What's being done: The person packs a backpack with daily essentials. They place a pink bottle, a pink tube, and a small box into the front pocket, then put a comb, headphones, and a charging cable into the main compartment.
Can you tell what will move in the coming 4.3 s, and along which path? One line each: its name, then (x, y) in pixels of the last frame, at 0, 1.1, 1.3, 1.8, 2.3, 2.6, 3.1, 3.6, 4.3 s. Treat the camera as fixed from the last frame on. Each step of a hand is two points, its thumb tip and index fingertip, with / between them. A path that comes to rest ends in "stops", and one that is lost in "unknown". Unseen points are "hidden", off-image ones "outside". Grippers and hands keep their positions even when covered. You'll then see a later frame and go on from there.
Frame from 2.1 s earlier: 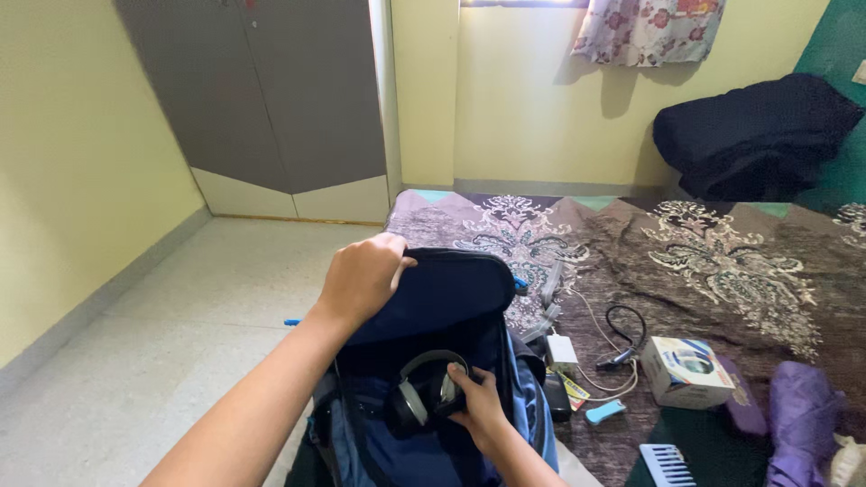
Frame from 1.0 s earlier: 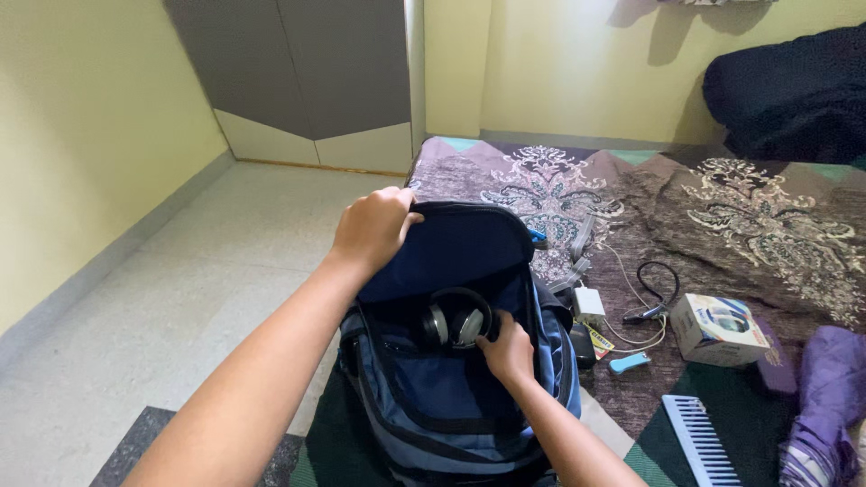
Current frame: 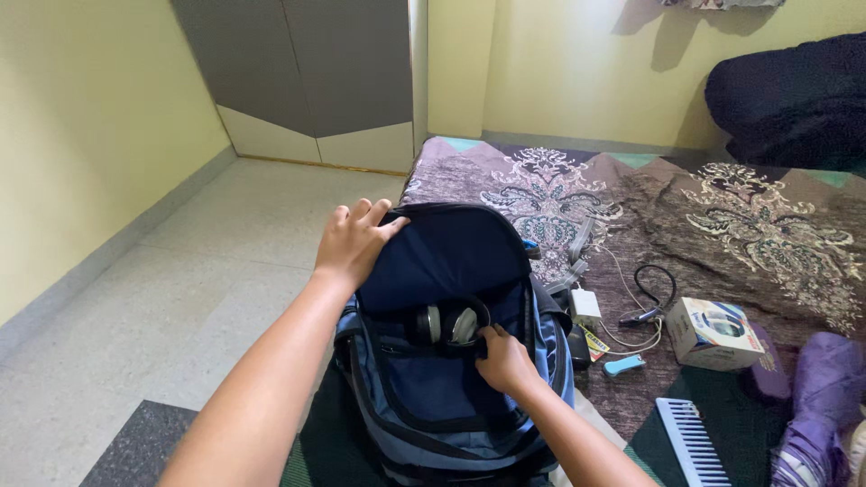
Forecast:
small black case: (578, 348) (578, 348) (578, 348) (578, 348) (571, 336) (575, 346) (594, 327) (472, 331) (401, 335)
left hand: (372, 231)/(404, 220) (384, 270)/(393, 224) (381, 269)/(394, 227) (375, 274)/(400, 236) (392, 276)/(405, 243) (392, 280)/(406, 247) (380, 289)/(408, 250) (360, 294)/(406, 254) (357, 295)/(401, 259)
right hand: (482, 362)/(484, 331) (664, 412)/(655, 401) (654, 397)/(647, 387) (588, 360)/(591, 357) (554, 349)/(586, 351) (558, 360)/(580, 363) (593, 337)/(590, 336) (479, 342)/(487, 334) (403, 347)/(420, 349)

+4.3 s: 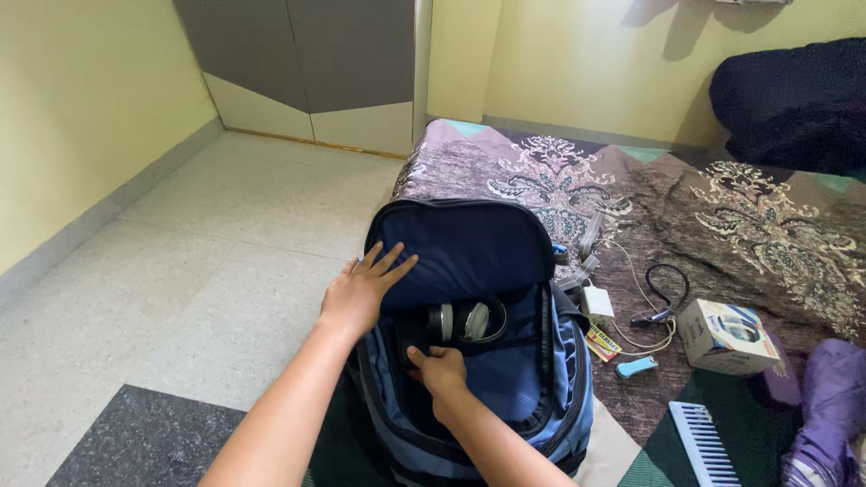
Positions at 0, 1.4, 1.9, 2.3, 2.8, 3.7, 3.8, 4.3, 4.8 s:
blue and black backpack: (470, 346) (464, 359) (458, 366) (446, 330) stops
left hand: (365, 293)/(414, 256) (366, 310)/(412, 268) (454, 361)/(463, 286) (554, 438)/(533, 379) (654, 407)/(656, 358) (635, 327)/(634, 325) (633, 332)/(627, 329) (632, 327)/(625, 322) (650, 323)/(638, 317)
right hand: (410, 348)/(426, 349) (485, 373)/(493, 344) (537, 372)/(547, 337) (588, 387)/(604, 350) (679, 409)/(705, 369) (676, 382)/(682, 356) (678, 379)/(683, 354) (679, 375)/(678, 357) (671, 372)/(667, 355)

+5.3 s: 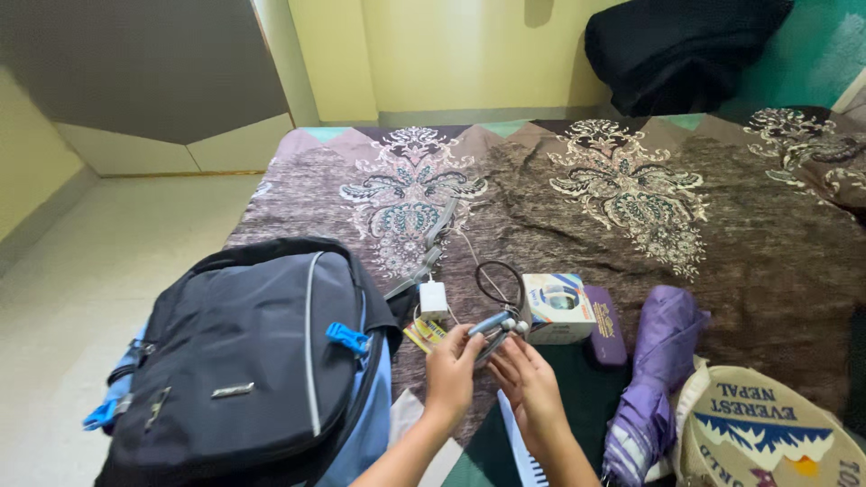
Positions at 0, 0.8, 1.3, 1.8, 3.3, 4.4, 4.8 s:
blue and black backpack: (254, 368) (254, 368) (254, 368) (263, 403) (277, 404) (274, 402) (269, 397)
neckband earphones: (497, 311) (440, 397) (389, 427) (375, 428) (338, 384) (310, 384) (297, 382)
left hand: (478, 337)/(481, 334) (359, 471)/(362, 449) outside/(234, 466) outside/(205, 464) (159, 305)/(162, 279) (150, 329)/(154, 302) (155, 344)/(160, 317)
right hand: (512, 345)/(503, 336) (457, 406)/(451, 382) (416, 429)/(408, 416) (414, 425)/(404, 410) (354, 364)/(371, 341) (352, 362)/(357, 358) (353, 365)/(358, 353)

